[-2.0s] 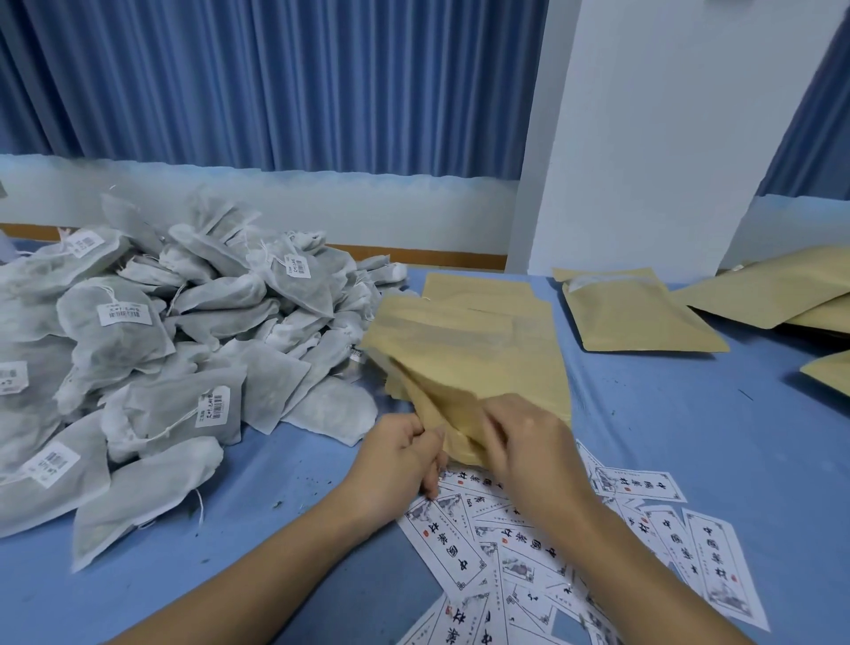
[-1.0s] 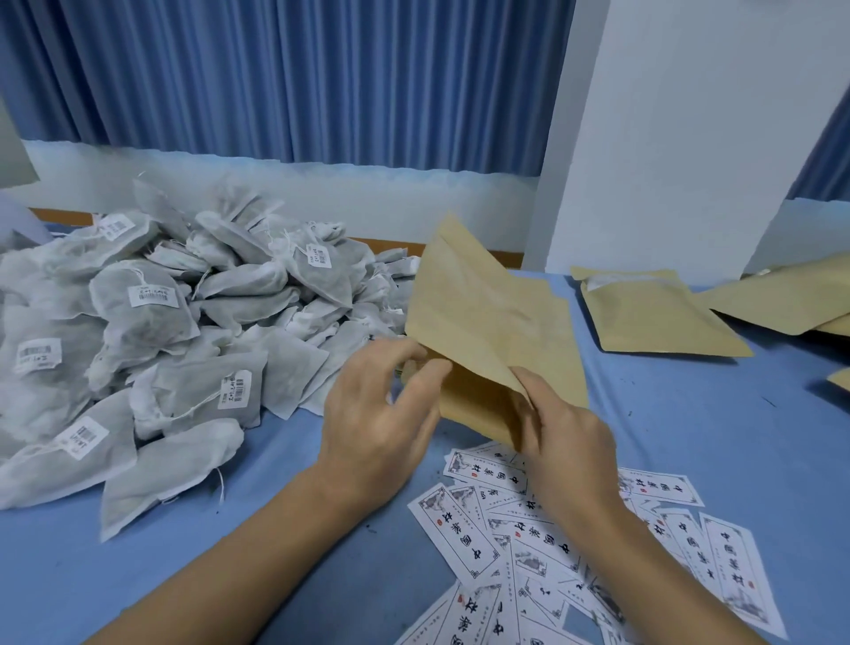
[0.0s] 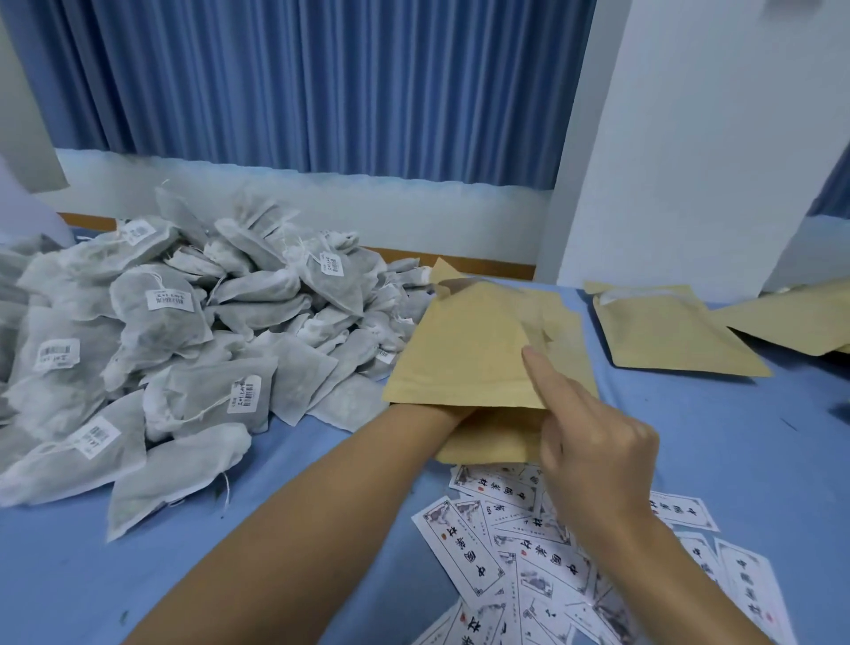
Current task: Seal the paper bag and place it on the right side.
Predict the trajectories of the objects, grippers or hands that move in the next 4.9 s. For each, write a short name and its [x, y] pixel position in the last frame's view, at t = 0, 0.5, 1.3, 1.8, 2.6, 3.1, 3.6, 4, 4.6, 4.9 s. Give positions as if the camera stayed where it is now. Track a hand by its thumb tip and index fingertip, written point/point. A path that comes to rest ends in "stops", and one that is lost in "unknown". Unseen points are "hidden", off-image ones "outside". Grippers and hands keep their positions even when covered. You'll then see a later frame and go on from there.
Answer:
kraft paper pouch: [478, 352] [480, 335] [462, 368] [456, 359] [466, 358] [475, 348] [489, 351] [486, 349] [498, 342] [481, 342]
white mesh sachet: [351, 403] [351, 403] [351, 403] [351, 403] [351, 403] [351, 403] [370, 409] [374, 404] [451, 383] [452, 384]
printed white label card: hidden hidden [489, 501] [498, 470] hidden hidden [482, 334] [480, 332] [483, 334] [488, 329]
left hand: [483, 395]/[476, 367] [516, 332]/[524, 338] [513, 550]/[520, 484] [523, 506]/[510, 488] [493, 420]/[488, 401] [513, 397]/[509, 412] [386, 434]/[382, 400] [368, 415]/[376, 411] [433, 406]/[461, 397] [446, 453]/[458, 447]
right hand: [581, 423]/[535, 360] [546, 343]/[520, 311] [515, 376]/[492, 363] [520, 371]/[493, 357] [520, 364]/[491, 350] [549, 366]/[519, 344] [555, 394]/[522, 366] [552, 396]/[518, 368] [534, 406]/[513, 380] [540, 389]/[514, 368]

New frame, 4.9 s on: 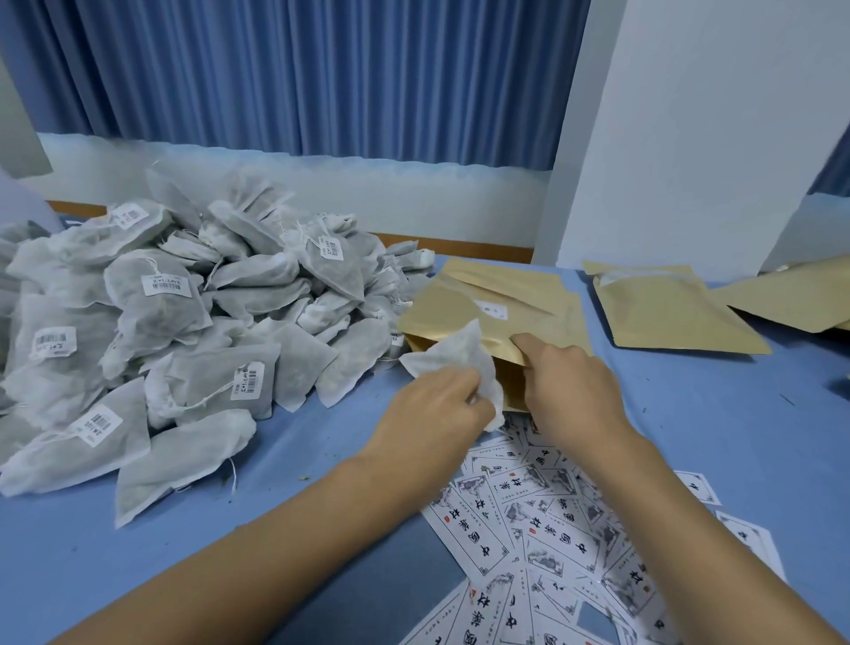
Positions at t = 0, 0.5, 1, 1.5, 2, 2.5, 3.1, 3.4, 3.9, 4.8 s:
kraft paper pouch: [485, 323] [457, 324] [475, 335] [493, 323] [490, 327] [487, 306] [476, 314] [476, 321] [487, 324] [486, 317]
white mesh sachet: [352, 359] [352, 359] [352, 359] [360, 341] [376, 352] [461, 346] hidden hidden hidden hidden
white mesh sachet: [328, 259] [328, 259] [328, 259] [328, 259] [328, 259] [328, 259] [328, 259] [328, 259] [326, 261] [327, 287]
left hand: [452, 434]/[464, 428] [493, 354]/[503, 348] [519, 358]/[526, 369] [393, 367]/[374, 340] [363, 357]/[365, 362] [433, 359]/[467, 360] [511, 360]/[512, 353] [514, 346]/[514, 341] [348, 257]/[321, 210] [427, 386]/[411, 352]
right hand: [544, 369]/[517, 349] [528, 344]/[500, 332] [559, 349]/[518, 319] [581, 385]/[550, 353] [578, 394]/[539, 362] [555, 372]/[540, 353] [549, 363]/[525, 345] [565, 352]/[541, 319] [572, 378]/[540, 349] [563, 369]/[543, 345]

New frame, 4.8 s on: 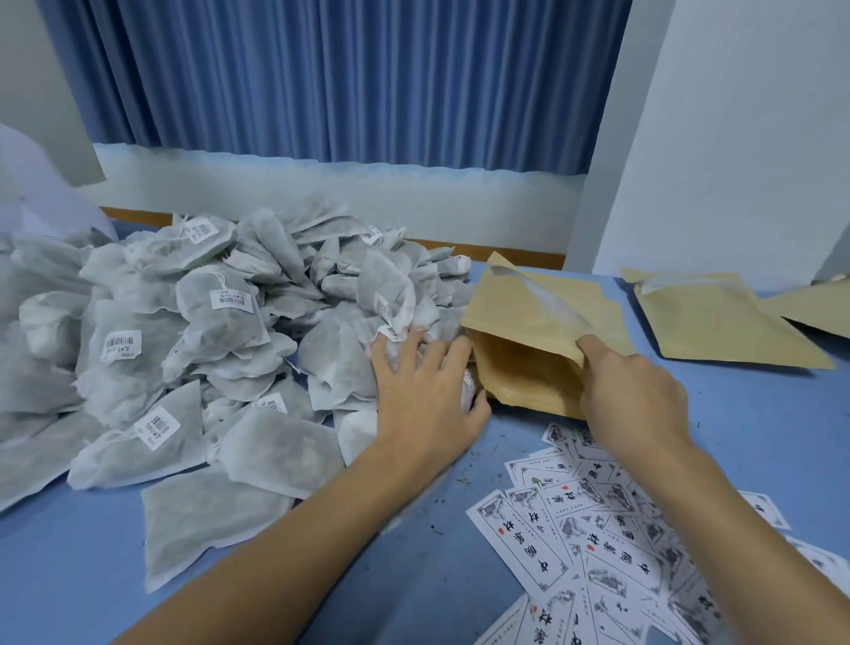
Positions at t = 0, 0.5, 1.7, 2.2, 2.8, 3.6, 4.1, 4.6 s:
kraft paper pouch: [534, 326] [543, 327] [548, 324] [551, 332] [557, 306] [570, 328] [552, 318] [544, 325]
white mesh sachet: [458, 379] [488, 386] [581, 379] [576, 379] hidden hidden hidden hidden
white mesh sachet: [432, 303] [432, 303] [432, 303] [434, 324] [572, 367] [599, 410] [594, 375] hidden
white mesh sachet: [388, 295] [434, 404] stops
left hand: [476, 394]/[458, 360] [474, 402]/[492, 369] [546, 388]/[563, 390] [439, 337]/[428, 332] [545, 402]/[545, 417] [583, 440]/[581, 442] [586, 374]/[583, 377] [608, 363]/[615, 340]
right hand: [615, 380]/[593, 356] [622, 377]/[599, 354] [626, 372]/[599, 352] [630, 370]/[604, 351] [623, 372]/[603, 353] [656, 358]/[619, 321] [621, 365]/[588, 344] [643, 362]/[592, 322]

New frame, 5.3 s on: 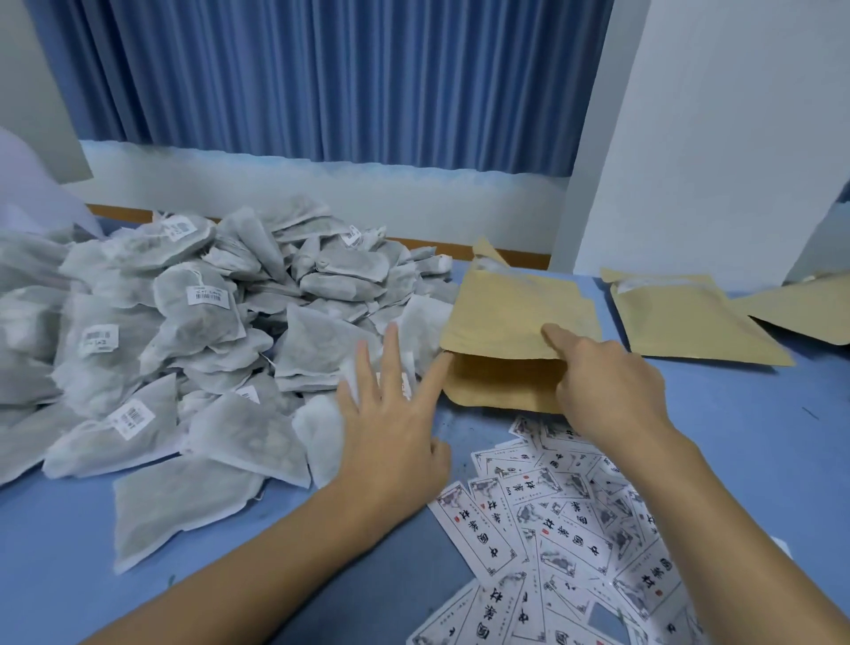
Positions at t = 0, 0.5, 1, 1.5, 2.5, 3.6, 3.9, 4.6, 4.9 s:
kraft paper pouch: [515, 326] [520, 321] [515, 322] [515, 324] [533, 312] [515, 320] [520, 332] [518, 357] [533, 356]
white mesh sachet: [385, 383] [464, 369] [458, 397] [464, 401] hidden hidden hidden hidden hidden
white mesh sachet: hidden [426, 329] [386, 366] [393, 368] [417, 424] stops
left hand: [428, 438]/[441, 346] [442, 401]/[478, 373] [446, 429]/[463, 381] [441, 437]/[468, 376] [542, 351]/[541, 341] [522, 394]/[539, 403] [541, 399]/[531, 435] [505, 365]/[523, 378] [457, 335]/[470, 351]
right hand: [584, 372]/[549, 332] [590, 369]/[555, 329] [586, 372]/[549, 332] [584, 371]/[550, 331] [586, 359]/[547, 330] [584, 349]/[554, 309] [594, 324]/[566, 286] [615, 379]/[614, 376] [608, 385]/[589, 395]

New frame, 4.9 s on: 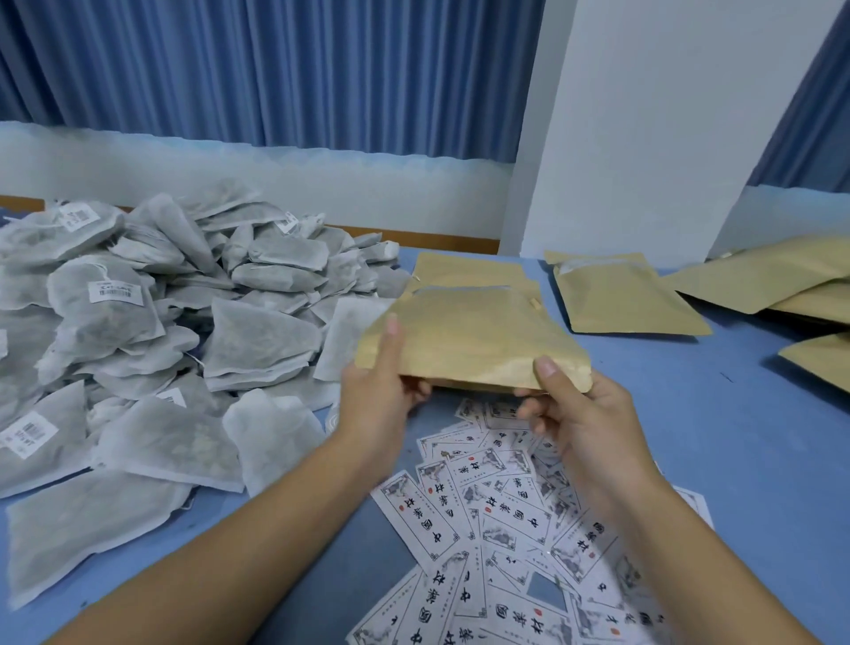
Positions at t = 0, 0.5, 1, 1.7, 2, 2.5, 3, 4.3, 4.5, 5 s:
kraft paper pouch: [471, 339] [453, 337] [459, 332] [459, 336] [462, 337] [469, 337] [479, 341] [512, 343] [513, 344] [524, 345]
left hand: [396, 321]/[411, 337] [491, 374]/[492, 380] [509, 374]/[507, 379] [512, 371]/[506, 397] [516, 376]/[509, 399] [503, 362]/[499, 371] [511, 373]/[504, 386] [514, 366]/[500, 354] [514, 367]/[498, 356] [509, 362]/[495, 366]
right hand: [542, 363]/[526, 373] [514, 374]/[500, 372] [530, 367]/[522, 373] [527, 375]/[518, 389] [528, 379]/[520, 393] [549, 364]/[542, 377] [525, 371]/[514, 390] [526, 372]/[525, 365] [526, 375]/[524, 373] [523, 373]/[519, 376]

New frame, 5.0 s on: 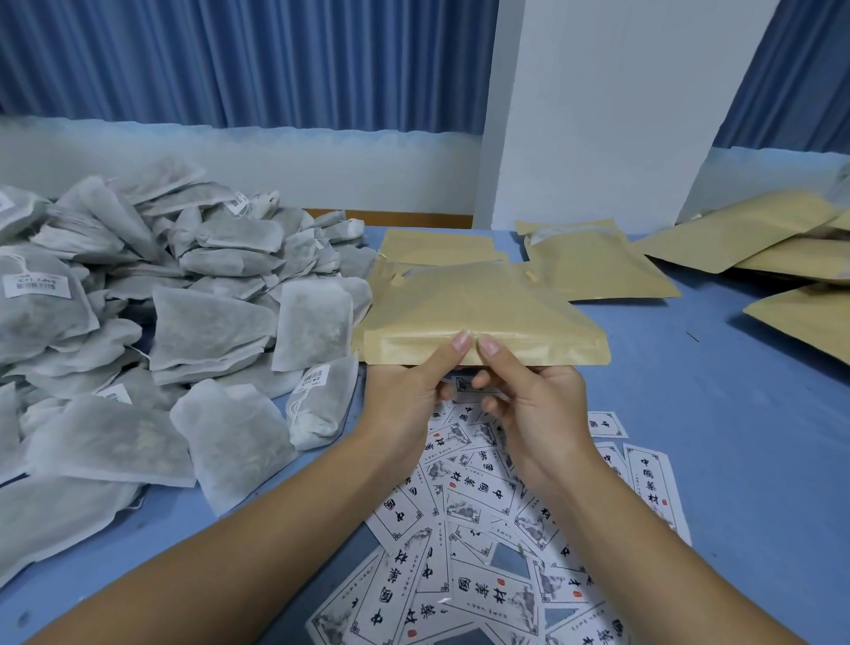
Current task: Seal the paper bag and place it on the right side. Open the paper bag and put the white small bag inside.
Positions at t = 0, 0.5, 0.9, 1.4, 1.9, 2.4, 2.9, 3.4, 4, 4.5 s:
kraft paper pouch: [481, 315] [502, 319] [516, 323] [514, 322] [523, 314] [632, 197] [641, 232] stops
kraft paper pouch: [382, 286] [382, 286] [382, 286] [382, 286] [382, 286] [382, 286] [472, 281] [437, 316] [440, 318] [415, 320]
left hand: [466, 334]/[457, 340] [473, 342]/[461, 340] [464, 340]/[466, 361] [430, 334]/[456, 367] [459, 346]/[461, 310] [523, 199]/[510, 203] [460, 371]/[441, 338] [426, 387]/[420, 354] [436, 341]/[424, 341] [446, 351]/[461, 377]
right hand: [482, 345]/[478, 348] [483, 344]/[479, 356] [472, 349]/[470, 365] [547, 341]/[538, 336] [543, 357]/[544, 335] [630, 222]/[612, 225] [474, 334]/[462, 330] [441, 388]/[454, 352] [489, 342]/[487, 361] [450, 401]/[444, 368]

